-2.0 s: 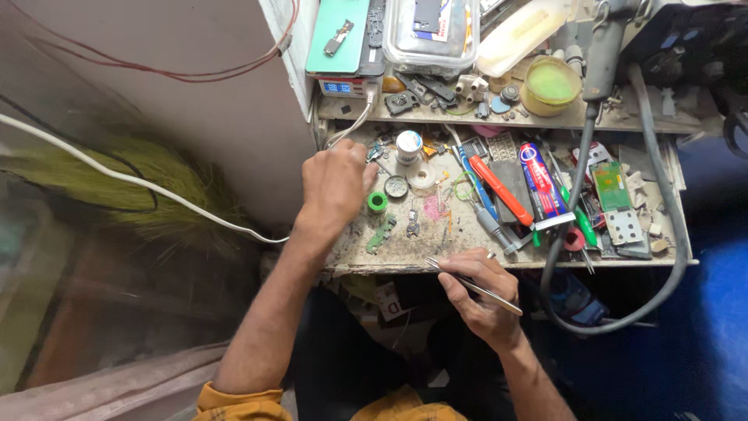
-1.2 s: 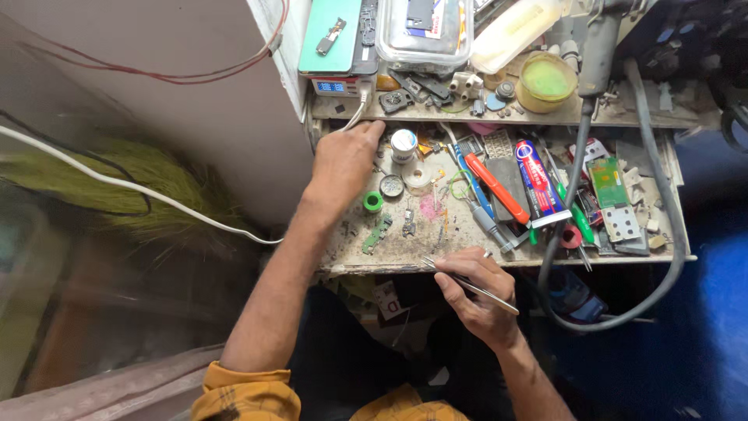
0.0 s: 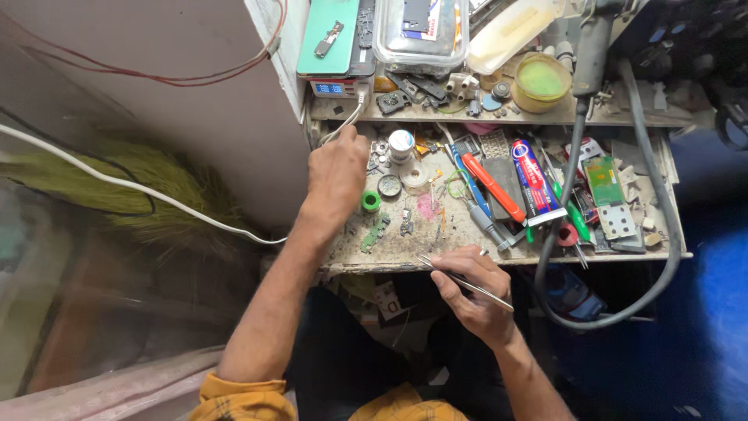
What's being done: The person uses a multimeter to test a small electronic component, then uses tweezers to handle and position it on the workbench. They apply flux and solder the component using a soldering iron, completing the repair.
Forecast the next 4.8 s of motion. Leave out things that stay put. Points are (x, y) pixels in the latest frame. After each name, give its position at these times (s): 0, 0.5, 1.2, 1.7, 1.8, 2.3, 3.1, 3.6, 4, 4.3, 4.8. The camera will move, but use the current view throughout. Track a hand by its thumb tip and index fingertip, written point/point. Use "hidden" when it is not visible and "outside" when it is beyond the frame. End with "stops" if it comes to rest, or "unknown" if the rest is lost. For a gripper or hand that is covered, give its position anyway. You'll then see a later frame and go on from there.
metal tweezers: (467, 284) (466, 285) (466, 284) (466, 284) (465, 283) (463, 283) (463, 283) (463, 283) (465, 284) (481, 276) (476, 225)
thin gold flex strip: hidden hidden hidden hidden hidden hidden hidden hidden (383, 168) (408, 191) (431, 221)
left hand: (352, 153)/(356, 152) (357, 152)/(354, 156) (363, 153)/(352, 155) (349, 153)/(353, 161) (345, 152)/(349, 163) (338, 153)/(339, 150) (345, 153)/(347, 152) (345, 155)/(340, 160) (381, 163)/(377, 175) (401, 185)/(401, 194) (418, 224)/(413, 235)
right hand: (434, 275)/(435, 259) (434, 274)/(435, 260) (433, 273)/(434, 259) (432, 273)/(433, 259) (432, 272)/(433, 258) (431, 273)/(434, 259) (431, 272)/(433, 258) (431, 273)/(434, 258) (434, 274)/(435, 260) (449, 258)/(443, 248) (443, 217)/(446, 201)

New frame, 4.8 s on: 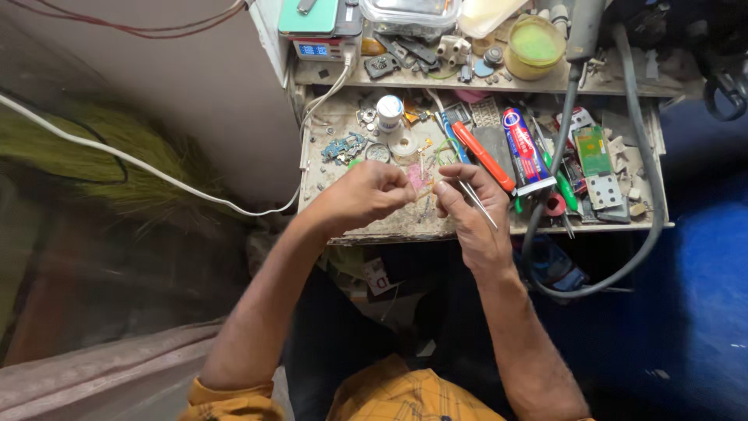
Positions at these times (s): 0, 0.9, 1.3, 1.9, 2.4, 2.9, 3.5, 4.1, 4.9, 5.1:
metal tweezers: (471, 195) (469, 199) (467, 198) (465, 198) (464, 199) (465, 204) (461, 207) stops
right hand: (438, 187)/(442, 171) (437, 190)/(441, 180) (441, 188)/(437, 178) (438, 190)/(435, 178) (436, 191)/(435, 178) (436, 191)/(437, 178) (432, 196)/(434, 182) (430, 198)/(432, 186) stops

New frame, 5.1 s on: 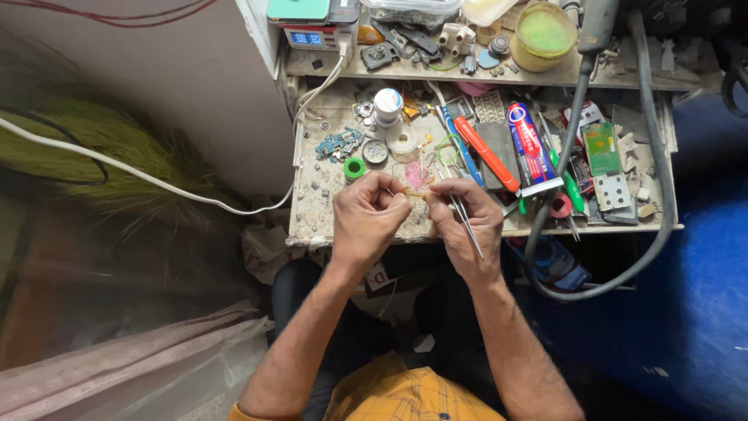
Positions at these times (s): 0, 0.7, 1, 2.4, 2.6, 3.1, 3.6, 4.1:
metal tweezers: (462, 213) (461, 213) (461, 211) (457, 216) (457, 216) (457, 216) (484, 192) (455, 172)
left hand: (403, 197)/(400, 198) (403, 195)/(401, 197) (408, 195)/(406, 196) (406, 194)/(403, 196) (406, 193)/(401, 194) (407, 192)/(403, 196) (395, 150)/(391, 151) (393, 149)/(392, 143)
right hand: (430, 201)/(433, 189) (430, 202)/(432, 189) (430, 198)/(433, 188) (426, 205)/(428, 193) (426, 205)/(428, 193) (427, 203)/(430, 191) (469, 169)/(476, 161) (449, 159)/(451, 139)

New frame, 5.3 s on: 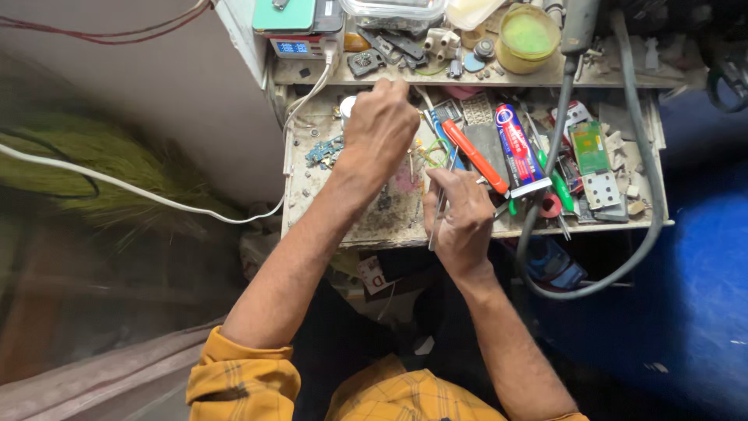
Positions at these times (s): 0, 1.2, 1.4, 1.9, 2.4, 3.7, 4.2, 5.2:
metal tweezers: (442, 201) (445, 201) (443, 200) (439, 200) (438, 200) (418, 179) (416, 183) (416, 176)
small blue circuit board: hidden (393, 126) (393, 126) (393, 126) hidden (318, 214) (323, 211) (319, 217)
left hand: (393, 118)/(390, 117) (417, 168)/(421, 152) (415, 179)/(422, 163) (375, 135)/(381, 127) (390, 126)/(391, 103) (312, 220)/(304, 192) (323, 220)/(315, 201) (337, 250)/(342, 235)
right hand: (431, 190)/(433, 170) (434, 187)/(437, 169) (430, 184)/(437, 164) (429, 185)/(433, 167) (428, 186)/(431, 168) (409, 188)/(423, 184) (415, 190)/(419, 170) (416, 185)/(425, 177)

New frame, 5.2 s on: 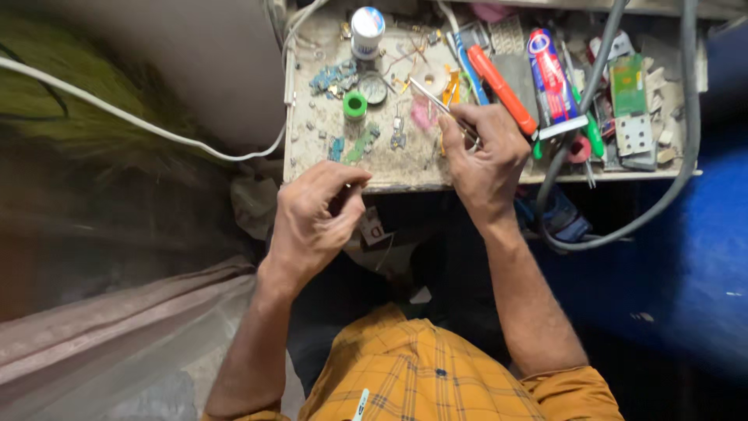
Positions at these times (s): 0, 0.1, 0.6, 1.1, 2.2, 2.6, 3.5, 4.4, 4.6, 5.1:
metal tweezers: (445, 110) (444, 113) (445, 115) (445, 125) (438, 121) (434, 134) stops
small green circuit board: (362, 144) (362, 144) (362, 144) (362, 144) (362, 144) (362, 144) (362, 144) (362, 144) (362, 144) (379, 138)
left hand: (356, 189)/(362, 172) (357, 189)/(363, 173) (345, 164)/(341, 146) (366, 178)/(356, 160) (334, 179)/(324, 131) (336, 177)/(327, 132) (344, 173)/(341, 165) (331, 185)/(320, 173) (181, 201)/(168, 199) (389, 168)/(393, 145)
right hand: (444, 120)/(456, 111) (443, 120)/(455, 110) (456, 128)/(455, 109) (453, 130)/(450, 115) (451, 133)/(447, 120) (452, 134)/(447, 119) (453, 133)/(447, 119) (453, 134)/(449, 121) (454, 134)/(448, 120) (439, 135)/(443, 123)

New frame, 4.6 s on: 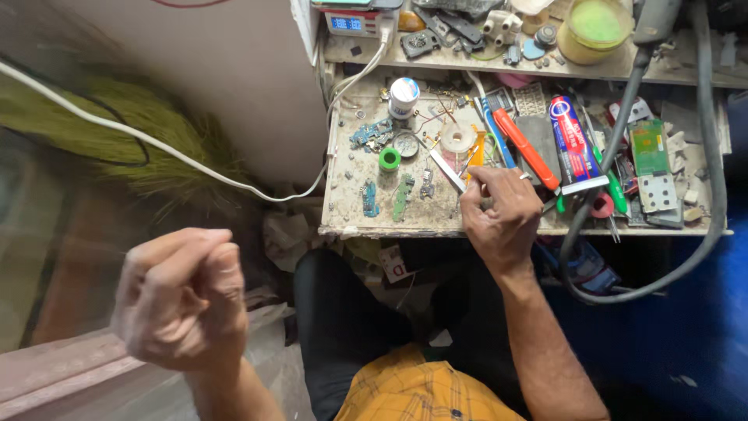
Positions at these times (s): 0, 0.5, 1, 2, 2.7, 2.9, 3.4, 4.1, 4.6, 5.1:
metal tweezers: (459, 184) (461, 181) (465, 176) (470, 137) (467, 137) (465, 136) (673, 122) (712, 37) (641, 8) (624, 12)
round yellow-green jar lid: (598, 23) (598, 23) (598, 23) (598, 23) (598, 23) (598, 23) (598, 23) outside (502, 50) (506, 52)
small round metal tin: (404, 145) (404, 145) (404, 145) (417, 146) (426, 148) (427, 146) (435, 149) (448, 152) stops
left hand: (240, 241)/(228, 238) (417, 212)/(421, 192) (414, 202)/(412, 187) (415, 161)/(416, 103) (424, 165)/(421, 101) (423, 164)/(420, 101) (467, 128)/(477, 82) (540, 14)/(532, 16) (477, 76)/(480, 65) (477, 79)/(482, 69)
right hand: (477, 183)/(473, 171) (463, 183)/(468, 173) (460, 177)/(472, 176) (449, 137)/(455, 132) (446, 138)/(453, 132) (446, 136)/(455, 132) (631, 128)/(623, 124) (713, 49)/(733, 36) (632, 12)/(636, 7) (624, 16)/(626, 13)

